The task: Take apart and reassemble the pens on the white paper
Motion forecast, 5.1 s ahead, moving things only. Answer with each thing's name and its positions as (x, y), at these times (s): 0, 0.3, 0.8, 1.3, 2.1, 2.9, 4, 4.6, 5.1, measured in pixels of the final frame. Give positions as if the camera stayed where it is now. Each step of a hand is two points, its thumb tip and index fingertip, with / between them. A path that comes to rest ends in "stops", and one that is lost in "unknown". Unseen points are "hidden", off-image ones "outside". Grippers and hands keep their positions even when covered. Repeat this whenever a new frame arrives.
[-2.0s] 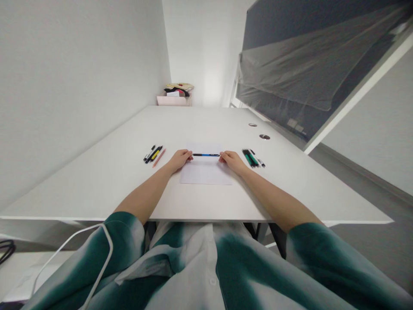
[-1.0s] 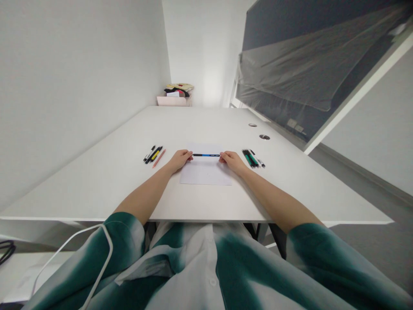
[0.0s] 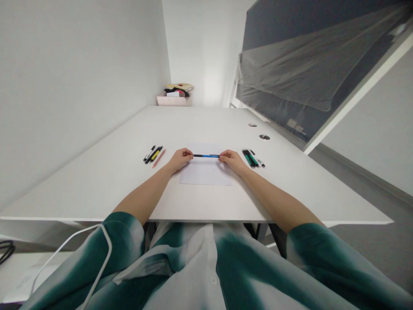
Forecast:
blue pen barrel with black grip: (207, 156) (208, 155) (213, 160) stops
left hand: (193, 158)/(192, 156) (194, 159)/(193, 157) (201, 161)/(203, 160) (203, 160)/(204, 163) (204, 159)/(202, 165) (202, 161)/(204, 160) stops
right hand: (217, 158)/(220, 157) (219, 158)/(219, 154) (214, 162)/(209, 160) (211, 160)/(212, 165) (212, 160)/(212, 166) (212, 159)/(213, 163) (212, 163)/(211, 160) stops

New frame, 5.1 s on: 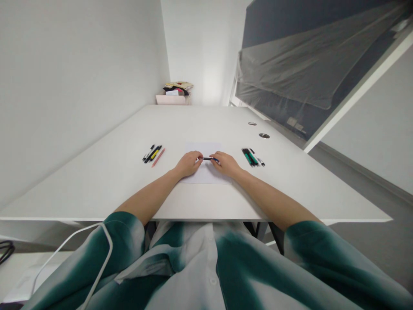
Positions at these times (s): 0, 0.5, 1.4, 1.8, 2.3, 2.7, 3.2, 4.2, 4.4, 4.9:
blue pen barrel with black grip: (213, 159) (214, 159) (214, 159) (215, 158) (223, 155) (220, 157) (218, 158) (217, 159) (215, 159) (231, 151)
left hand: (202, 160)/(203, 160) (202, 158)/(201, 163) (202, 160)/(204, 160) (199, 159)/(202, 159) (193, 156)/(195, 156) (200, 163)/(202, 163) (201, 167)/(203, 169) (198, 159)/(199, 155) (200, 160)/(202, 159) (195, 159)/(197, 160)
right hand: (211, 161)/(208, 159) (212, 161)/(209, 159) (213, 162)/(210, 159) (215, 161)/(212, 159) (224, 158)/(220, 155) (220, 160)/(217, 157) (218, 161)/(214, 158) (217, 162)/(213, 159) (215, 162)/(211, 160) (231, 154)/(226, 151)

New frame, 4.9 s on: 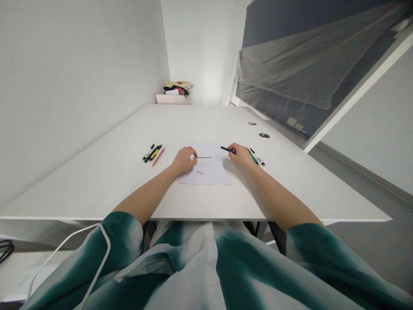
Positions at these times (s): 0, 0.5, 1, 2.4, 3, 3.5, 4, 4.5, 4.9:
blue pen barrel with black grip: (230, 151) (213, 158) (213, 161) stops
thin pen ink refill: (204, 158) (209, 167) stops
left hand: (195, 159)/(197, 159) (201, 166)/(201, 167) (201, 166)/(202, 167) (184, 156)/(185, 154) (184, 156)/(185, 154) (184, 156)/(185, 154) (185, 155)/(187, 152) (198, 168)/(199, 168) (200, 172)/(201, 172)
right hand: (231, 154)/(226, 150) (214, 160)/(209, 159) (212, 162)/(208, 161) (225, 156)/(222, 156) (225, 157)/(222, 156) (225, 157)/(222, 156) (225, 155)/(223, 153) (209, 164)/(207, 165) (209, 166)/(207, 167)

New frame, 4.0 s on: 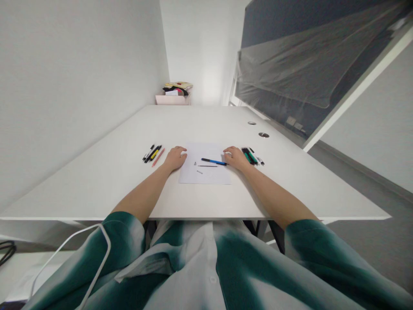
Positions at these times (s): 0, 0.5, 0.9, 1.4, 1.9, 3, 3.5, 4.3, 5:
left hand: (185, 155)/(186, 152) (198, 168)/(199, 168) (199, 172)/(200, 172) (199, 170)/(199, 171) (197, 165)/(199, 166) (201, 165)/(202, 157) (197, 162)/(199, 162) (200, 160)/(201, 160) (203, 160)/(202, 164)
right hand: (225, 155)/(222, 153) (209, 164)/(207, 165) (209, 166)/(207, 167) (212, 163)/(211, 164) stops

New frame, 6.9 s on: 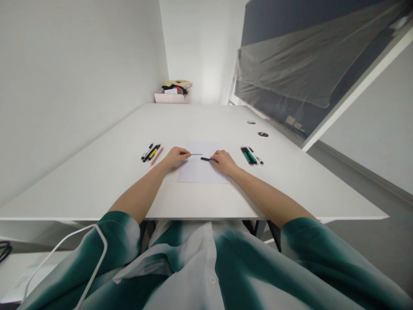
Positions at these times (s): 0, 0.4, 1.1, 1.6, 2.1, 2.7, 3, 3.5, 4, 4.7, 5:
left hand: (191, 156)/(190, 158) (189, 156)/(189, 157) (195, 159)/(195, 161) (198, 160)/(198, 161) (198, 161)/(200, 158) (200, 160)/(198, 159) stops

